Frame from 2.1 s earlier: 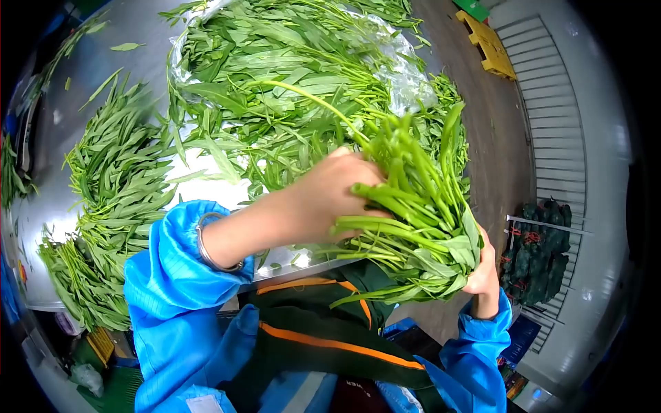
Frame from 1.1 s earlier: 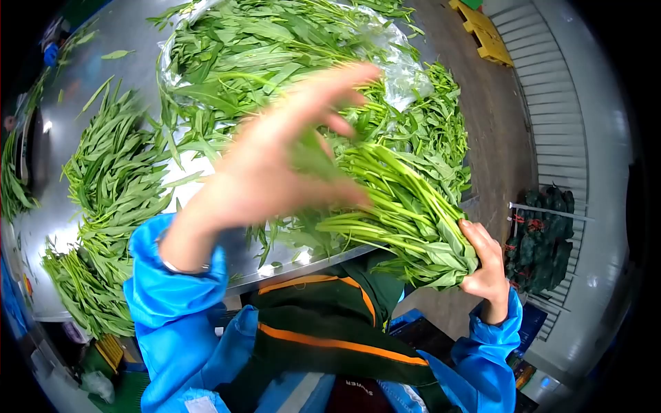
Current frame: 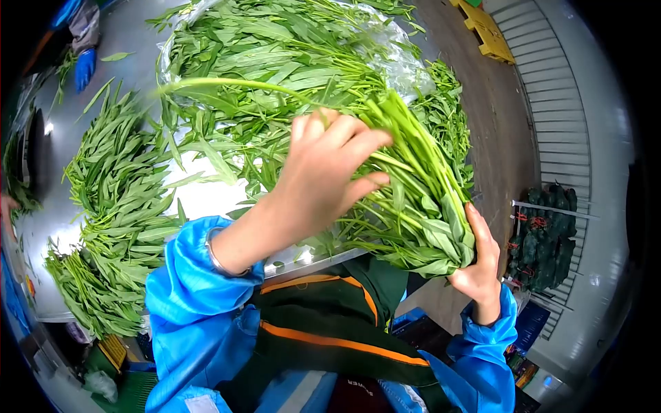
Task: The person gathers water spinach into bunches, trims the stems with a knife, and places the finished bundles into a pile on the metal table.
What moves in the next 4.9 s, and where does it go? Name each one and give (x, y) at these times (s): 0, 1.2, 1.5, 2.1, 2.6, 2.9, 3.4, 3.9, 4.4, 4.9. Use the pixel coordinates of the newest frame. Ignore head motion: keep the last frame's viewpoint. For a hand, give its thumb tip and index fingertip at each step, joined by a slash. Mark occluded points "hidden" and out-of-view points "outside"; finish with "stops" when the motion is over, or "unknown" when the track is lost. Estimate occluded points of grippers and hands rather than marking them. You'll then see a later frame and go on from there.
trimmed water spinach bunch: (418, 196) (417, 198) (414, 193) (424, 224) (412, 241) (365, 230) (348, 200) (343, 200) (337, 196) (348, 188)
left hand: (372, 166)/(380, 145) (359, 194)/(344, 146) (366, 185)/(378, 172) (290, 127)/(275, 129) (288, 177)/(294, 160) (324, 275)/(344, 251) (338, 275)/(341, 254) (332, 246)/(342, 239) (338, 247)/(347, 241) (331, 234)/(338, 236)
right hand: (445, 252)/(466, 204) (446, 256)/(470, 212) (448, 260)/(460, 215) (470, 260)/(471, 254) (470, 267)/(451, 251) (425, 197)/(388, 166) (345, 260)/(375, 237) (355, 246)/(355, 233) (345, 238)/(346, 230) (340, 281)/(344, 276)

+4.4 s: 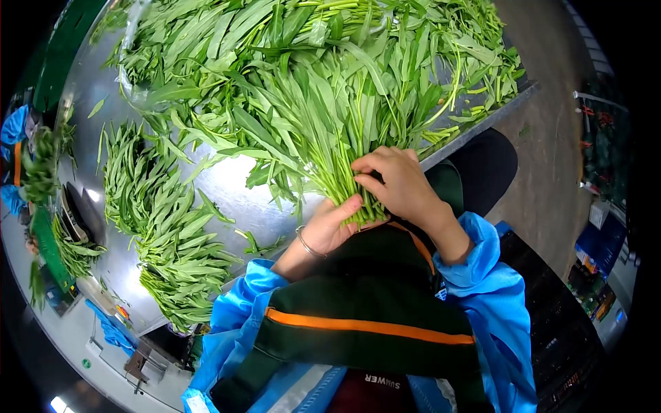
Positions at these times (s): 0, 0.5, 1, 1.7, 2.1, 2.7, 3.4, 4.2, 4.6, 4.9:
trimmed water spinach bunch: (336, 129) (347, 118) (340, 122) (247, 119) (359, 98) (388, 121) (417, 112) (474, 94) (350, 142) (587, 57)
left hand: (354, 192)/(370, 178) (349, 176)/(361, 174) (369, 195)/(374, 183) (294, 163)/(302, 160) (349, 194)/(337, 154) (353, 197)/(354, 189) (297, 122)/(287, 102) (257, 137)/(324, 121) (200, 157)/(245, 124) (196, 157)/(193, 141)
right hand: (361, 178)/(360, 167) (359, 238)/(362, 231) (369, 203)/(368, 167) (436, 128)/(449, 114) (328, 190)/(320, 160) (382, 187)/(358, 164) (411, 229)/(390, 173) (404, 190)/(394, 155) (438, 174)/(404, 142) (552, 101)/(550, 61)

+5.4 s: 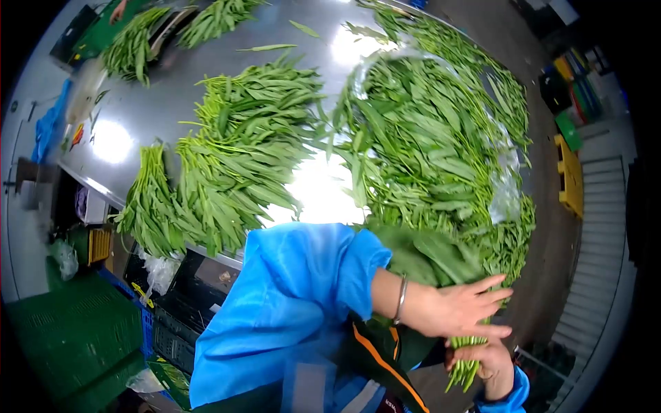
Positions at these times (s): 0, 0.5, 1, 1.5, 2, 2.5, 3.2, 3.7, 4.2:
trimmed water spinach bunch: (439, 279) (386, 108) (237, 29) stops
curved knife with wooden handle: (458, 265) (458, 265) (458, 265) (457, 263) (479, 278) (524, 323) (528, 313) (531, 289) (526, 281)
heap of loose leaf trimmings: (418, 215) (418, 215) (418, 215) (418, 215) (420, 264) (471, 275) (531, 238) (518, 222) (518, 222)
left hand: (459, 333)/(506, 329) (339, 31)/(332, 29) (169, 27)/(178, 37) (420, 186)/(438, 154) (388, 279)/(410, 229) (449, 298)/(475, 269) (521, 269)/(534, 244) (548, 227)/(549, 213) (479, 199)/(486, 186)
right hand: (457, 355)/(451, 342) (495, 270)/(491, 263) (467, 295)/(464, 290) (465, 293)/(469, 284) (476, 294)/(476, 288) (527, 316)/(529, 317) (534, 307)/(536, 306) (533, 290)/(536, 284) (528, 284)/(530, 276)

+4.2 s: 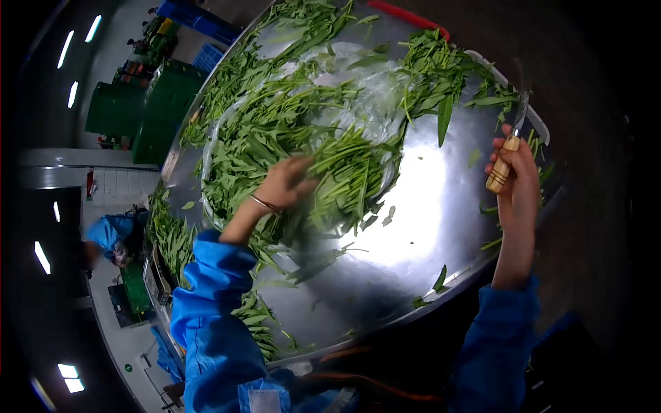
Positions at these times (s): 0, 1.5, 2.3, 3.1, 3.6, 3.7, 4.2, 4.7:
curved knife with wooden handle: (514, 134) (492, 129) (465, 173) (445, 181) (445, 181) (445, 181) (445, 181) (440, 178)
long-stemmed water spinach bunch: (315, 181) (322, 187) (323, 186) (261, 192) (155, 264) (133, 309) (283, 302) (218, 296)
left hand: (314, 185)/(312, 157) (333, 202)/(338, 152) (347, 208)/(343, 171) (279, 217)/(257, 173) (120, 299)/(116, 272) (104, 335)/(90, 306) (305, 314)/(265, 266) (187, 270)/(193, 246)
right hand: (505, 151)/(502, 128) (480, 144)/(479, 126) (469, 186)/(474, 154) (267, 234)/(257, 186) (341, 200)/(315, 169) (341, 203)/(314, 169) (273, 296)/(290, 264) (410, 212)/(430, 182)

